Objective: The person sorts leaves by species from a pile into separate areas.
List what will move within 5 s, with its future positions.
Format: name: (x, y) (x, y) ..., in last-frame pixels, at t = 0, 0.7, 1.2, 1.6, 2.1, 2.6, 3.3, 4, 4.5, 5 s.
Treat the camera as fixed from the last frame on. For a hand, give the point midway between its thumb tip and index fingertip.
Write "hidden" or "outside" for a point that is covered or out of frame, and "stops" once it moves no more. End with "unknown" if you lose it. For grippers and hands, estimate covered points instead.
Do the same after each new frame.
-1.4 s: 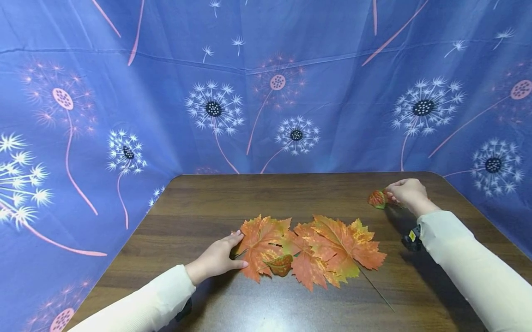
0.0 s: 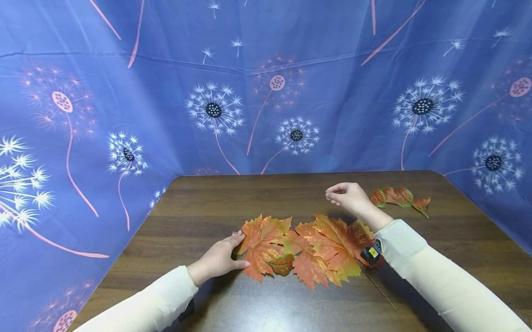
small orange-green leaf: (281, 266) (281, 266) (281, 266) (281, 266) (280, 266) (280, 267) (279, 263) (284, 245) (297, 221) (302, 216)
right hand: (334, 193) (309, 208) (293, 230) (288, 249) (288, 266) (290, 275) (297, 270) (297, 253) (303, 227) (310, 218)

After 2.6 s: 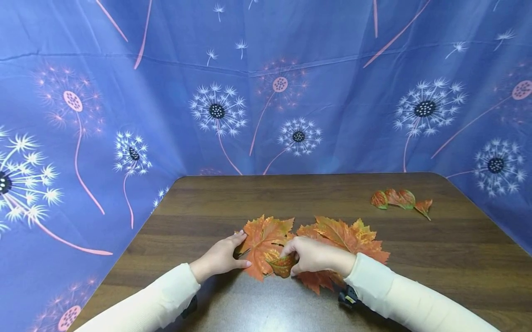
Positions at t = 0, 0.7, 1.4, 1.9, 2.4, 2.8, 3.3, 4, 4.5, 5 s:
small orange-green leaf: (281, 266) (280, 262) (285, 244) (298, 221) (303, 216) (312, 211) (323, 211) (343, 201) (355, 193) (364, 195)
right hand: (291, 273) (297, 269) (297, 252) (304, 227) (311, 218) (320, 214) (331, 212) (353, 202) (366, 194) (375, 196)

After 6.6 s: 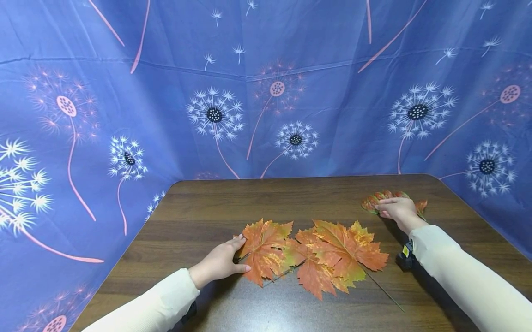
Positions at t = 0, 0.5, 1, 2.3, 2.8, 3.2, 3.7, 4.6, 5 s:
right hand: (384, 207) (386, 212) (381, 224) (372, 245) (362, 242) (358, 247) (357, 252) (350, 243) (343, 237)

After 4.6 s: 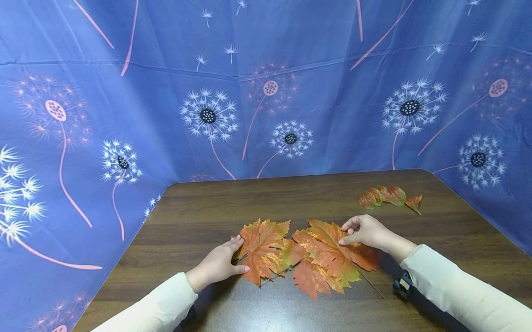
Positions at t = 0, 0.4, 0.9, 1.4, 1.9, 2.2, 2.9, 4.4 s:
large orange long-stemmed maple leaf: (338, 249) (334, 245) (333, 245) (334, 243) (334, 240) (335, 237) (336, 215) (330, 187)
right hand: (347, 240) (340, 234) (338, 238) (341, 233) (343, 225) (344, 220) (346, 197) (338, 172)

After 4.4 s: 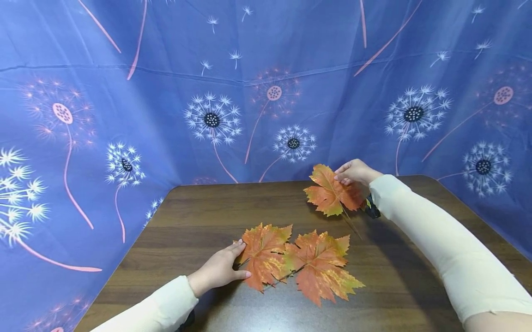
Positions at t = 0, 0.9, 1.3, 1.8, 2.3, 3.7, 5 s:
large orange long-stemmed maple leaf: (333, 192) (322, 196) (319, 199) (316, 202) stops
large red-yellow maple leaf: (322, 266) (322, 266) (322, 266) (322, 266) (322, 266) (322, 266) (305, 270)
right hand: (341, 177) (328, 182) (326, 185) (324, 188) (323, 186) (323, 209) (328, 242)

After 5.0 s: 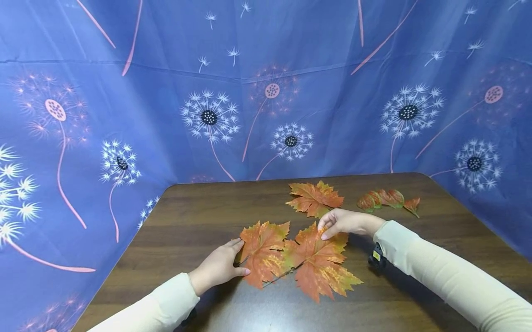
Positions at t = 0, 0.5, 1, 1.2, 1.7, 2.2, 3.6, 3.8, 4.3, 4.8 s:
large red-yellow maple leaf: (320, 262) (320, 262) (322, 261) (323, 261) (321, 261) (320, 258) (308, 204) (300, 200) (289, 201) (282, 201)
large orange maple leaf: (263, 252) (262, 252) (262, 252) (264, 253) (260, 250) (256, 244) (258, 204) (261, 201) (257, 200) (257, 199)
left hand: (251, 259) (249, 248) (247, 253) (247, 255) (247, 258) (243, 252) (254, 212) (257, 208) stops
right hand: (327, 238) (326, 238) (328, 237) (329, 237) (329, 237) (327, 233) (328, 191) (323, 189) (313, 190) (309, 193)

